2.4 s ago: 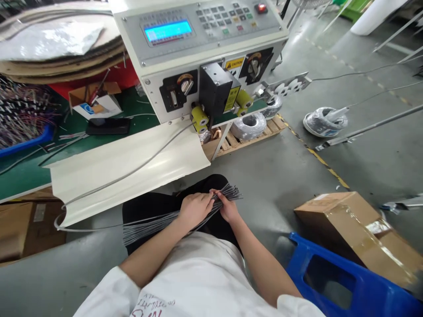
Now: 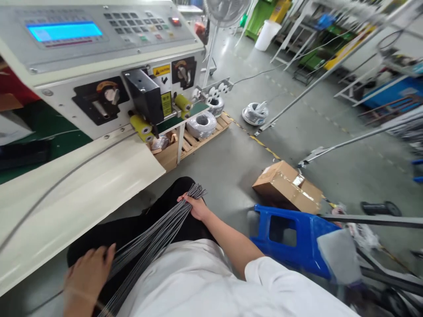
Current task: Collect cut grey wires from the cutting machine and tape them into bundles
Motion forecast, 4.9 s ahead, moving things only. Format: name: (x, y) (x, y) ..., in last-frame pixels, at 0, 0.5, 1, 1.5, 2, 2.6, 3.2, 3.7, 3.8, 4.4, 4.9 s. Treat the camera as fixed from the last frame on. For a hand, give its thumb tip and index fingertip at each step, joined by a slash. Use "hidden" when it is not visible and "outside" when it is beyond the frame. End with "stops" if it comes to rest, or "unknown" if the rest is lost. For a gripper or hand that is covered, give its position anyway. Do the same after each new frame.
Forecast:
bundle of cut grey wires: (157, 238) (155, 238) (158, 234) (160, 231) (158, 232) (164, 231) (163, 231) (150, 238) (151, 237) (156, 235) (159, 231)
cut grey wire: (56, 183) (56, 183) (56, 183) (79, 223) (103, 235) (108, 256) (107, 260) (112, 259) (113, 258) hidden hidden
cut grey wire: hidden hidden hidden hidden hidden (4, 240) (4, 240) (4, 240) (4, 240) (6, 246) (72, 268)

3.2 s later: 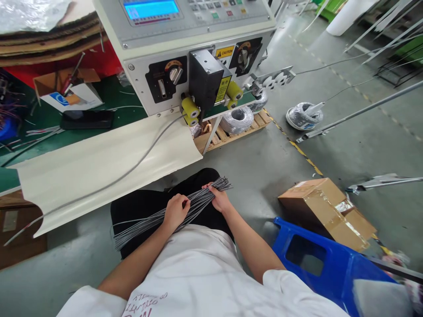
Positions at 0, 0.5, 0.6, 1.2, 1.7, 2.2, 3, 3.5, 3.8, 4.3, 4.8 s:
bundle of cut grey wires: (185, 211) (173, 214) (174, 213) (179, 213) (182, 210) (187, 209) (172, 216) (176, 216) (177, 214) (179, 213) (174, 218)
cut grey wire: (102, 188) (102, 188) (102, 188) (102, 183) (128, 215) (122, 225) (108, 239) hidden hidden hidden hidden
cut grey wire: hidden hidden hidden hidden hidden hidden (106, 174) (106, 174) (106, 174) (112, 183) (127, 205)
left hand: (189, 201)/(189, 202) (209, 206)/(204, 194) (208, 204)/(204, 195) (160, 168)/(147, 150) (165, 201)/(165, 199) (183, 211)/(187, 204) (131, 218)/(130, 220) (157, 194)/(161, 190) (151, 166)/(137, 149) (152, 169)/(134, 148) (150, 198)/(151, 192)

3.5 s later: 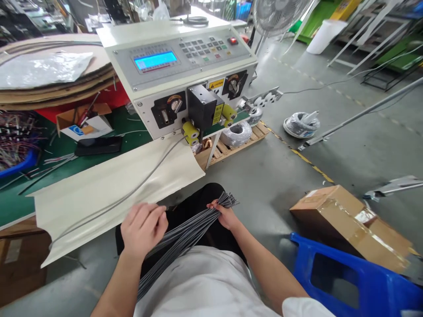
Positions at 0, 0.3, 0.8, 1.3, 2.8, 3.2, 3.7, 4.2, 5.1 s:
bundle of cut grey wires: (182, 238) (183, 235) (185, 233) (180, 239) (185, 232) (186, 233) (184, 235) (182, 233) (191, 230)
cut grey wire: (122, 199) (122, 199) (121, 208) (134, 228) hidden hidden hidden hidden hidden
cut grey wire: hidden hidden hidden hidden (133, 186) (133, 186) (132, 203) (135, 212) (117, 253)
left hand: (162, 215)/(166, 210) (156, 187)/(143, 171) (157, 189)/(140, 171) (155, 219)/(156, 213) (148, 247)/(153, 242) (169, 231)/(177, 225) (156, 187)/(141, 167) (154, 204)/(147, 190) (194, 224)/(194, 224)

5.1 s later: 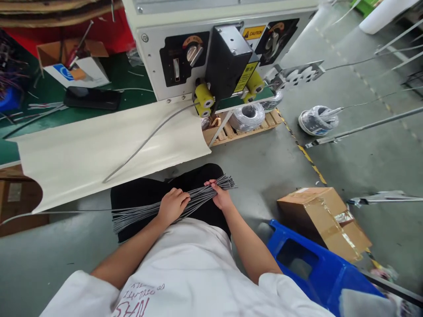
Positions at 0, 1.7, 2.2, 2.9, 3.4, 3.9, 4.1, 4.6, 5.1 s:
bundle of cut grey wires: (185, 203) (184, 204) (174, 209) (182, 203) (177, 206) (179, 207) (180, 203) (183, 202) (177, 204)
cut grey wire: (147, 141) hidden hidden (114, 215) hidden hidden hidden hidden hidden
cut grey wire: hidden hidden hidden (165, 123) (165, 123) (165, 123) (165, 123) (100, 172) (127, 193)

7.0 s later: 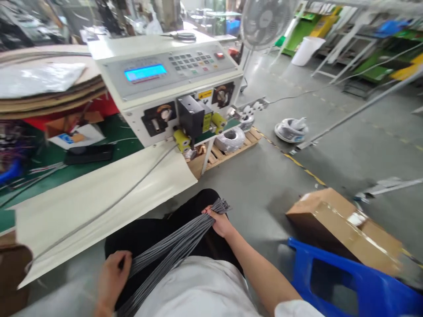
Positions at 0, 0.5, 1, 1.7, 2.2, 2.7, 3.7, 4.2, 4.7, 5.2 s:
bundle of cut grey wires: (173, 246) (178, 242) (174, 246) (184, 237) (180, 241) (178, 244) (177, 242) (174, 245) (182, 239) (179, 240)
cut grey wire: (109, 208) (112, 216) (117, 216) (107, 256) (127, 254) hidden hidden hidden hidden hidden
cut grey wire: hidden hidden hidden (160, 150) (160, 150) (160, 150) (119, 213) (128, 235) (99, 267) (114, 267)
left hand: (129, 256)/(132, 258) (148, 197)/(138, 181) (146, 206)/(133, 187) (183, 234)/(184, 233) (181, 236)/(181, 236) (151, 246)/(150, 250) (145, 196)/(130, 179) (145, 224)/(146, 222) (181, 239)/(181, 239) (173, 239)/(175, 236)

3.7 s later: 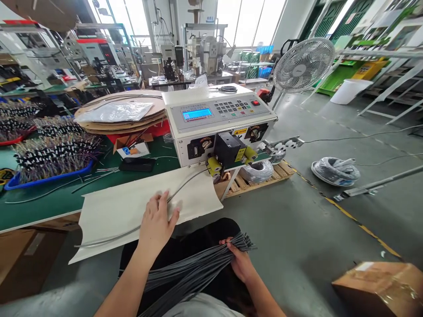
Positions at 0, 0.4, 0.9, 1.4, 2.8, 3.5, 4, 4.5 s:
bundle of cut grey wires: (193, 269) (190, 270) (198, 267) (195, 266) (227, 252) (229, 254) (192, 266) (188, 269)
cut grey wire: (149, 220) (152, 244) (119, 268) (131, 274) hidden hidden hidden hidden
cut grey wire: hidden hidden (199, 168) (199, 168) hidden hidden (116, 296) hidden
left hand: (178, 210)/(169, 191) (173, 237)/(173, 235) (197, 267)/(197, 268) (190, 264)/(192, 261) unknown

